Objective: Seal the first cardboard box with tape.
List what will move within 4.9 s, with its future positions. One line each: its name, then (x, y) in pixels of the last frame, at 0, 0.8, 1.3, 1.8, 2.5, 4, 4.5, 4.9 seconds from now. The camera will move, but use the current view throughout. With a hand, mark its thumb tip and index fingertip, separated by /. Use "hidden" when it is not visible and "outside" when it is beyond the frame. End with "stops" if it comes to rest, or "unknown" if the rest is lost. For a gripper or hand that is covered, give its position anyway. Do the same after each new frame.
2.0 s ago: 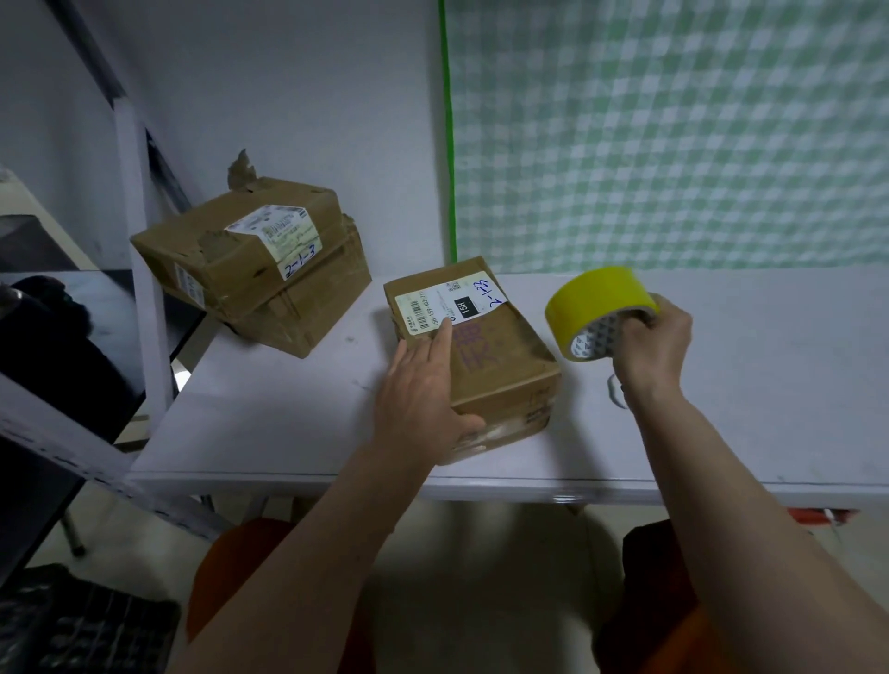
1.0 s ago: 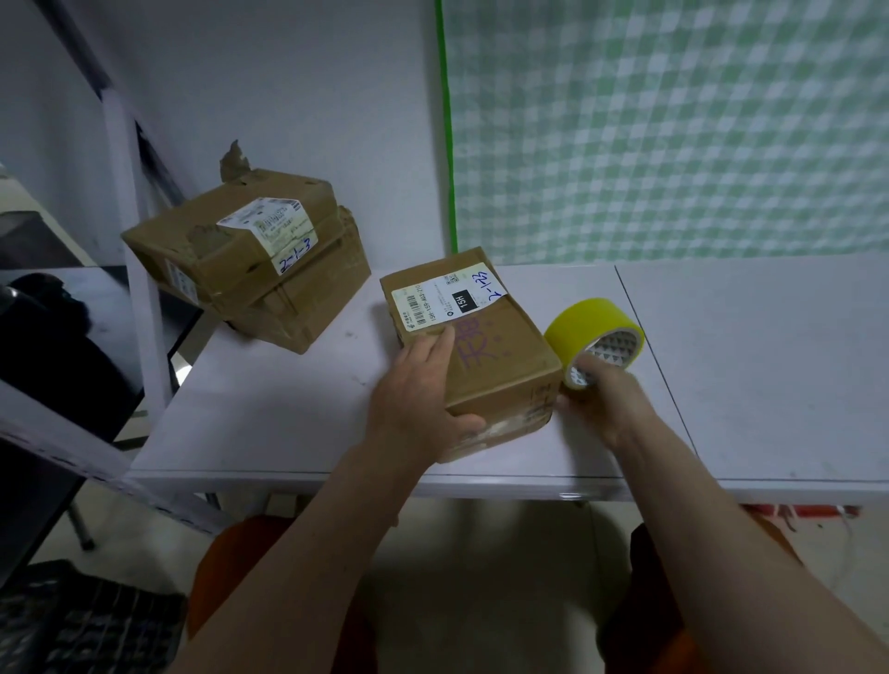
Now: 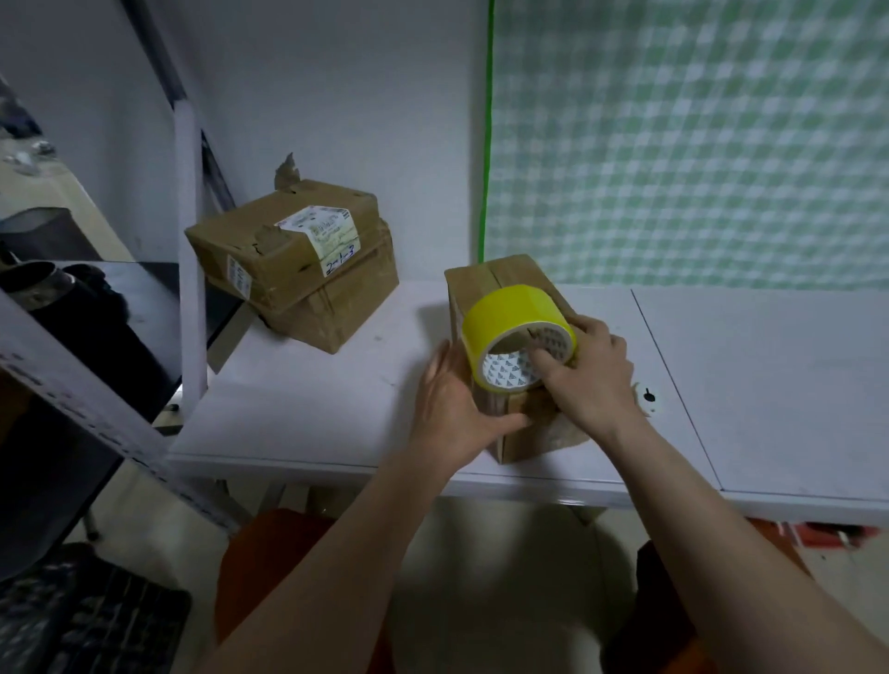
brown cardboard box with torn corner: (511, 347) (512, 355) (517, 353) (519, 352) (515, 349) (516, 360) (524, 361) (526, 360)
yellow tape roll: (518, 338) (570, 329) (637, 335) (629, 350) (614, 370) (573, 342) (631, 336) (639, 350)
left hand: (530, 419)/(475, 338) (548, 405)/(502, 301) (539, 413)/(488, 294) (538, 413)/(490, 297) (534, 408)/(489, 298) (533, 423)/(481, 314) stops
right hand: (533, 349)/(552, 331) (577, 328)/(576, 341) (678, 341)/(664, 315) (651, 359)/(643, 356) (607, 376)/(604, 378) (613, 354)/(596, 330) (680, 334)/(660, 318) (682, 343)/(668, 324)

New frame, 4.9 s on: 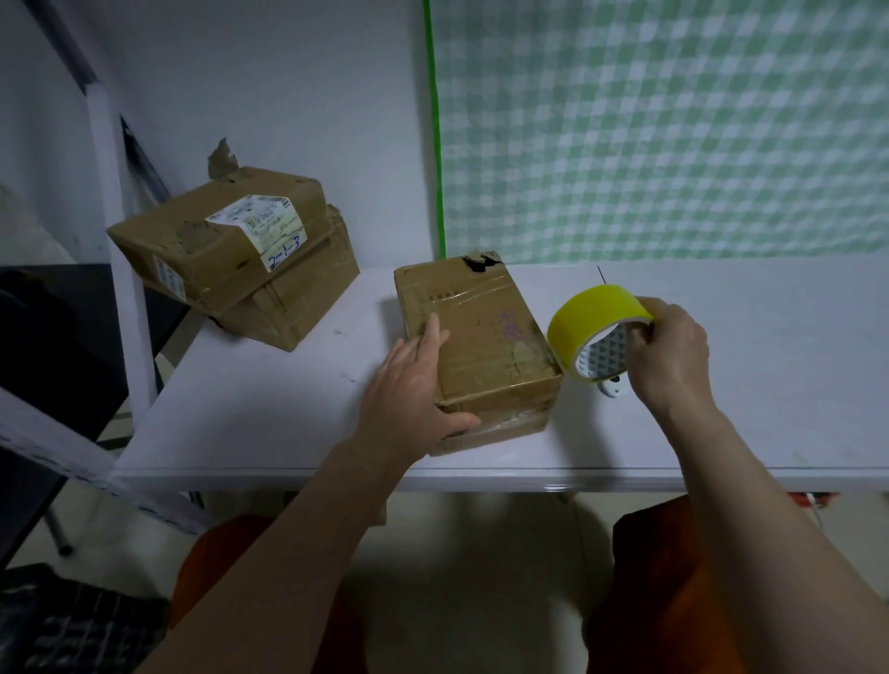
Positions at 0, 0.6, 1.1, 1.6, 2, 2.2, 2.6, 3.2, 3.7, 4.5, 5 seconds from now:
brown cardboard box with torn corner: (479, 350) (481, 349) (442, 315) (442, 300) (446, 284) (446, 284) (446, 284) (446, 284) (446, 284) (446, 284) (442, 275)
yellow tape roll: (599, 332) (595, 358) (521, 374) (522, 406) (518, 405) (520, 405) (527, 404) (488, 406) (486, 408) (482, 421) (426, 413)
small white box cutter: (610, 384) (610, 384) (610, 384) (610, 384) (610, 384) (607, 378) (601, 368) (480, 330) (462, 328) hidden hidden
left hand: (486, 415)/(435, 307) (481, 413)/(441, 307) (489, 397)/(473, 276) (446, 364)/(447, 264) (485, 372)/(473, 369) (502, 369)/(464, 357) (507, 371)/(461, 351) (462, 365)/(434, 345) (466, 358)/(440, 337) (465, 376)/(413, 321) (403, 376)/(365, 333)
right hand: (640, 323)/(627, 303) (630, 364)/(617, 343) (522, 386)/(528, 330) (507, 414)/(524, 377) (513, 414)/(523, 370) (581, 357)/(581, 371) (598, 370)/(617, 387) (481, 333)/(482, 335) (475, 323)/(474, 329) (533, 354)/(537, 335) (402, 313)/(407, 283)

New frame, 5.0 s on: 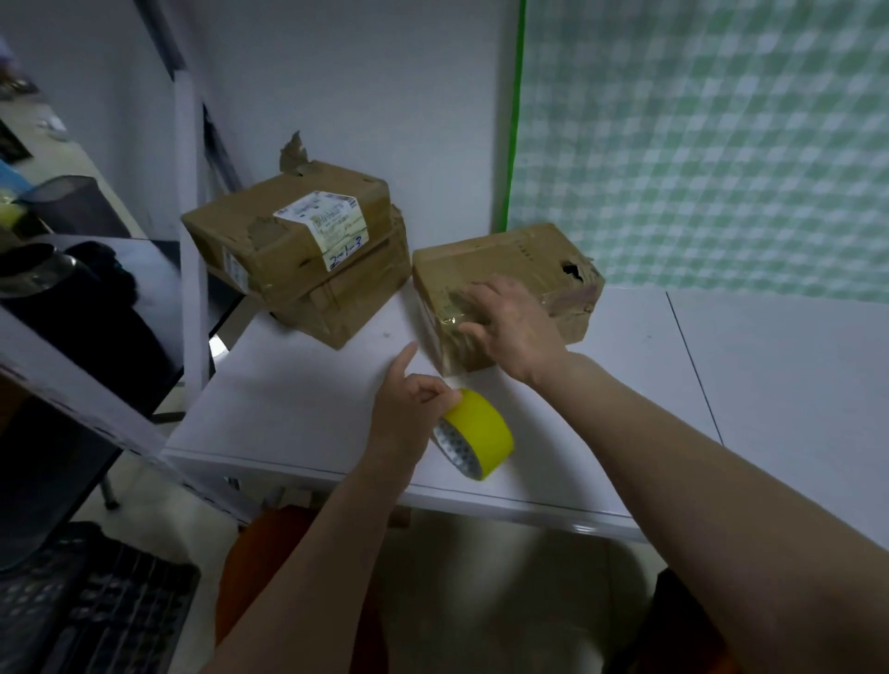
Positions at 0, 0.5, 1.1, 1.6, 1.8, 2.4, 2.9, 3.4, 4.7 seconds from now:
brown cardboard box with torn corner: (506, 292) (501, 291) (501, 292) (501, 292) (501, 292) (501, 292) (500, 295) (510, 309) (497, 388)
yellow tape roll: (472, 434) (430, 420) (420, 407) (362, 416) (372, 413) stops
left hand: (454, 394)/(419, 344) (406, 383)/(379, 320) (384, 378)/(353, 328) (316, 364)/(296, 300) (329, 372)/(308, 316) (525, 368)/(513, 312) (592, 273)/(560, 269) (600, 328)/(603, 330) (479, 465)/(481, 453)
right hand: (460, 328)/(467, 296) (444, 337)/(470, 281) (453, 333)/(463, 317) (375, 411)/(394, 399) (390, 398)/(393, 414) (578, 394)/(584, 375) (652, 424)/(664, 384) (637, 374)/(641, 342) (504, 466)/(509, 466)

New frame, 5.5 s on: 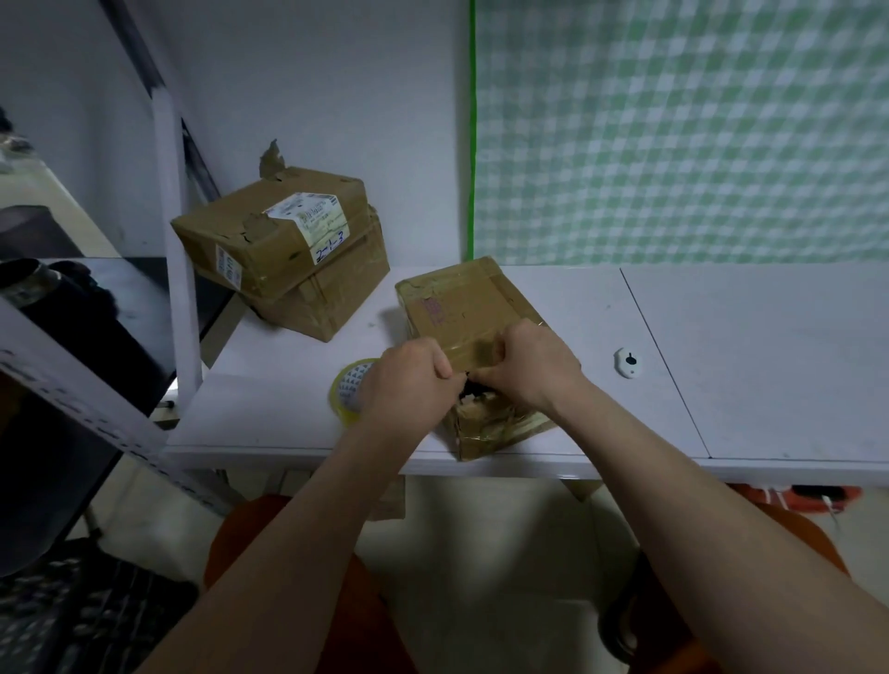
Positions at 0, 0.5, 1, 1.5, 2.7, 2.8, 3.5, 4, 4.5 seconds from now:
left hand: (460, 368)/(443, 377) (461, 364)/(458, 360) (463, 366)/(467, 372) (450, 408)/(483, 389) (487, 393)/(484, 400) (488, 392)/(485, 397) (489, 394)/(481, 393) (511, 416)/(496, 385) (509, 420)/(486, 376)
right hand: (468, 371)/(504, 368) (472, 377)/(497, 360) (497, 369)/(498, 374) (495, 435)/(492, 410) (513, 378)/(513, 391) (511, 379)/(512, 390) (519, 381)/(516, 395) (518, 395)/(516, 390) (516, 387)/(514, 391)

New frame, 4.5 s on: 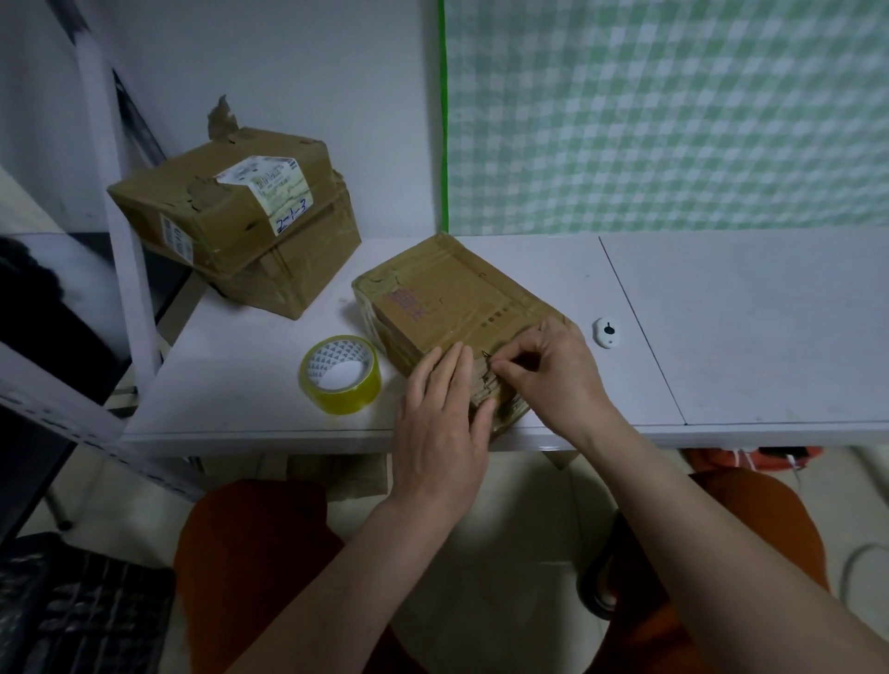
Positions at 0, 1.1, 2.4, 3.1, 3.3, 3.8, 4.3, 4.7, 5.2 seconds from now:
brown cardboard box with torn corner: (458, 328) (460, 326) (459, 327) (458, 327) (457, 327) (458, 326) (467, 320) (475, 311) (480, 301)
left hand: (486, 395)/(462, 350) (483, 400)/(497, 378) (451, 366)/(455, 355) (457, 363)/(459, 341) (477, 381)/(480, 343) (488, 391)/(472, 339) (496, 386)/(441, 319) (487, 376)/(429, 302) (422, 378)/(403, 330)
right hand: (493, 361)/(491, 365) (522, 382)/(492, 359) (495, 362)/(496, 367) (492, 365)/(488, 365) (500, 376)/(488, 366) (504, 381)/(497, 366) (510, 377)/(507, 351) (512, 364)/(507, 334) (505, 350)/(498, 336)

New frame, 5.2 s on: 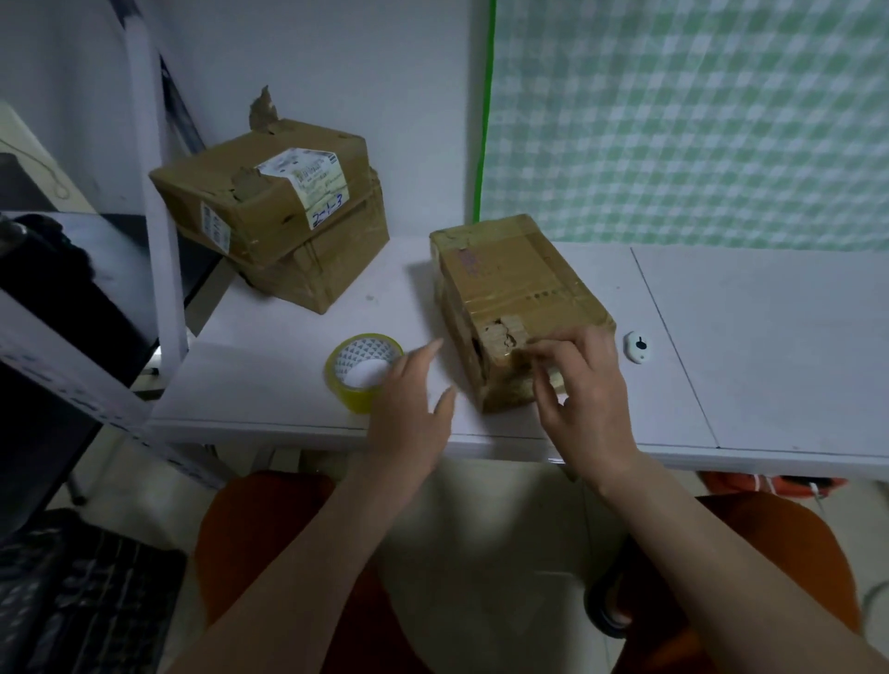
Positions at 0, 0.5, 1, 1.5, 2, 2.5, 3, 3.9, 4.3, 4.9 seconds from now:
yellow tape roll: (365, 371) (366, 369) (364, 362) (386, 377) (392, 385) (418, 361) (427, 367) (443, 366) (439, 367) (432, 339)
left hand: (452, 384)/(436, 334) (394, 402)/(386, 365) (364, 363)/(366, 356) (367, 358)/(388, 364) (380, 343)/(401, 346) (409, 323)/(424, 325) (416, 330)/(427, 335) (453, 373)/(441, 356) stops
right hand: (542, 361)/(535, 346) (438, 429)/(426, 418) (437, 430)/(426, 417) (428, 314)/(423, 322) (417, 341)/(395, 330) (422, 320)/(447, 365) (436, 354)/(444, 383) (471, 338)/(473, 327) (471, 355)/(460, 336) (472, 348)/(471, 343)

